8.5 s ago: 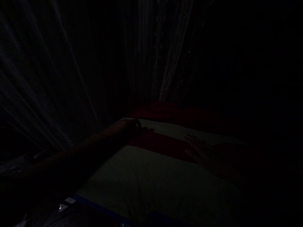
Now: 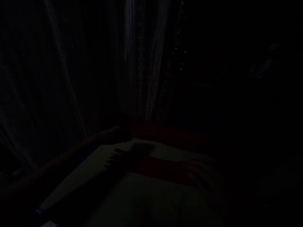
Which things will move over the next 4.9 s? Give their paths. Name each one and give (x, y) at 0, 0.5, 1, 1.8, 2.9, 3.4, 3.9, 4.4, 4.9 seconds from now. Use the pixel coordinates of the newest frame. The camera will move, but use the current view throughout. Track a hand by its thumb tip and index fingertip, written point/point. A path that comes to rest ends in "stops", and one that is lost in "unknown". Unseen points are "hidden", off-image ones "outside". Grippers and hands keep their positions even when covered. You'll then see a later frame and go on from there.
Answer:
left hand: (132, 141)/(132, 143) (138, 161)/(140, 161) (137, 163)/(144, 148) (142, 151)/(146, 154) unknown

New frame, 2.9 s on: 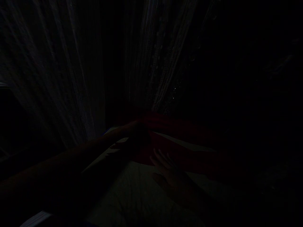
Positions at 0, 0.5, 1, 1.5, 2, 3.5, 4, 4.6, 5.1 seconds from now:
red fringed scarf: (178, 156) (173, 157) (171, 155) (171, 156) (172, 154) (168, 154) (167, 155) stops
right hand: (151, 175)/(150, 157) (163, 168)/(157, 159) (167, 164)/(162, 166) (164, 164)/(161, 165) (166, 157)/(162, 160) (163, 166)/(155, 155) (165, 169)/(159, 159) (164, 169)/(157, 155) (159, 169)/(153, 154)

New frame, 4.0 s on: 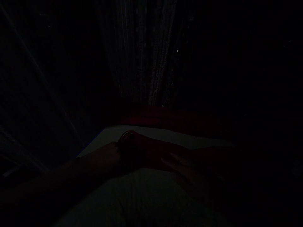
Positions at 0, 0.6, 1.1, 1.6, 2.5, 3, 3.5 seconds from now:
red fringed scarf: (170, 156) (171, 156) (168, 157) (169, 155) (171, 152) (170, 151) (164, 160)
left hand: (134, 164)/(147, 165) (142, 145)/(147, 129) (133, 156)/(139, 146) (140, 174)/(150, 166) (155, 184)/(153, 167) (146, 194)/(151, 167) (131, 133)/(134, 132)
right hand: (169, 173)/(162, 160) (169, 173)/(159, 156) (163, 173)/(154, 157) (151, 161)/(143, 152) (160, 151)/(154, 143) (154, 161)/(155, 141) (151, 176)/(142, 161)

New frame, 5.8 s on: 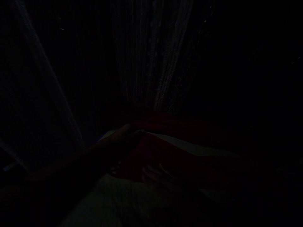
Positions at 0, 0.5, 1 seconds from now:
left hand: (147, 133)/(138, 139) (147, 131)/(143, 137) (154, 136)/(150, 137)

